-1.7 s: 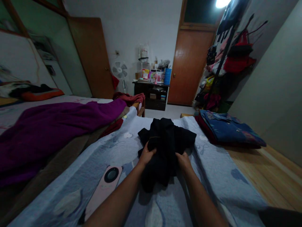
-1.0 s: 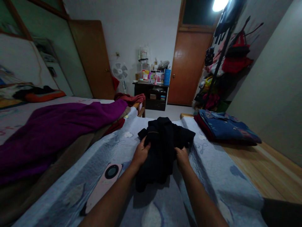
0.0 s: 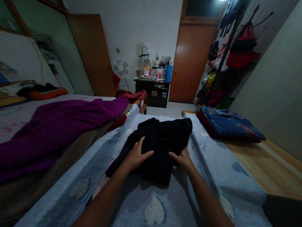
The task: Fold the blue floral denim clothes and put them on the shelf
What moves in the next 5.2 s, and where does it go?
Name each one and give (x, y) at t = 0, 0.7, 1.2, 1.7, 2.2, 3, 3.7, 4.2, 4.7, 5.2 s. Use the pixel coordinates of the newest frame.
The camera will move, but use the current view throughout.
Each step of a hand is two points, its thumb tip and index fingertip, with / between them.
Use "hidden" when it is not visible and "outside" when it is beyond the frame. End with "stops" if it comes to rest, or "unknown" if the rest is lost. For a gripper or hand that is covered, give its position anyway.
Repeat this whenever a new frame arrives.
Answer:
black jacket with brown collar: (157, 146) (156, 148) (159, 152) (159, 152) (161, 153) (161, 156) (160, 156) (166, 156) (163, 153) (159, 155)
left hand: (151, 151)/(144, 137) (142, 150)/(143, 138) (122, 147)/(124, 138) (134, 176)/(142, 158) (133, 151)/(135, 144) (127, 169)/(136, 164) (123, 173)/(136, 166) (160, 154)/(163, 146) (160, 170)/(163, 159) (161, 120)/(161, 121)
right hand: (171, 152)/(177, 141) (175, 148)/(176, 140) (195, 148)/(196, 143) (182, 169)/(189, 153) (194, 163)/(192, 156) (221, 145)/(216, 141) (222, 130)/(218, 132) (181, 135)/(179, 133) (169, 140)/(171, 134) (169, 140)/(171, 134)

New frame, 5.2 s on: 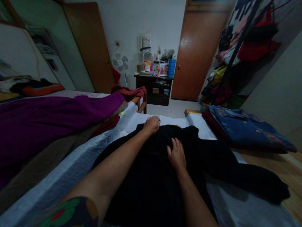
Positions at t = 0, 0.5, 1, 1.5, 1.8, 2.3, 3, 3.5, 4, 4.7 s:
black jacket with brown collar: (157, 165) (158, 163) (157, 161) (159, 158) (158, 158) (159, 160) (156, 161) (157, 163) stops
left hand: (160, 122)/(160, 123) (159, 133)/(158, 130) (158, 119)/(158, 119) (150, 118)/(152, 115) (154, 130)/(153, 121) (155, 146)/(159, 141) (132, 138)/(135, 136) (139, 168)/(151, 157) (118, 156)/(118, 139) (102, 123)/(111, 115)

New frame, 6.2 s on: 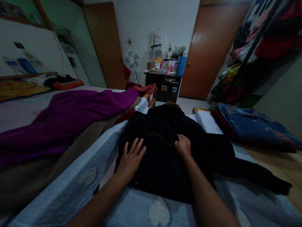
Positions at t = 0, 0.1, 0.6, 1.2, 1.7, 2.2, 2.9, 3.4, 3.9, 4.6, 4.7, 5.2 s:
black jacket with brown collar: (163, 147) (162, 147) (161, 147) (166, 150) (166, 149) (167, 151) (168, 154) (169, 152) (169, 152) (170, 153) stops
left hand: (137, 157)/(146, 149) (142, 167)/(154, 160) (150, 186)/(157, 173) (152, 192)/(161, 177) (152, 182)/(159, 175) (149, 182)/(159, 174) (156, 193)/(167, 185) (157, 188)/(163, 185) (155, 189)/(162, 183) (153, 188)/(156, 183) (149, 179)/(153, 175) (141, 180)/(150, 178)
right hand: (177, 141)/(178, 135) (177, 141)/(177, 135) (178, 154)/(180, 145) (201, 179)/(200, 169) (207, 183)/(207, 169) (221, 184)/(214, 176) (223, 222)/(213, 180) (214, 200)/(213, 177) (214, 199)/(208, 180) (227, 212)/(217, 191) (224, 214)/(215, 192) (215, 214)/(207, 192)

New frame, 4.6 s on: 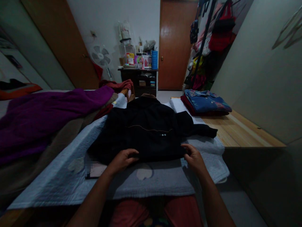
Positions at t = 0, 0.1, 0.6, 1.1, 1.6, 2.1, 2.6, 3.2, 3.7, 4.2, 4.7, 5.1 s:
left hand: (136, 158)/(139, 155) (132, 153)/(136, 150) (126, 156)/(134, 153) (137, 172)/(147, 160) (141, 161)/(148, 158) (138, 161)/(147, 158) (138, 163)/(147, 158) (151, 163)/(155, 159) (140, 160)/(148, 153) (154, 164)/(157, 165) (152, 166)/(156, 165) (149, 171)/(157, 167)
right hand: (185, 155)/(180, 147) (184, 157)/(179, 147) (180, 161)/(175, 150) (185, 158)/(179, 153) (178, 147)/(176, 142) (189, 119)/(193, 109) (178, 119)/(178, 120) (173, 114)/(178, 110) (174, 114)/(177, 108) (177, 113)/(177, 107) (177, 122)/(177, 120) (177, 121)/(178, 119)

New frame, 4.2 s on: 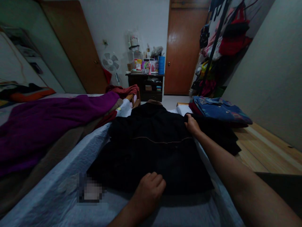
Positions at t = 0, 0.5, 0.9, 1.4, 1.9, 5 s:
left hand: (158, 188)/(162, 189) (155, 189)/(160, 189) (152, 196)/(162, 192) (163, 212)/(165, 188) (157, 206)/(165, 187) (90, 176)/(104, 157)
right hand: (185, 123)/(186, 116) (185, 133)/(186, 130) (186, 132)/(186, 130) (183, 128)/(184, 131) (185, 128)/(185, 129) (193, 168)/(191, 158)

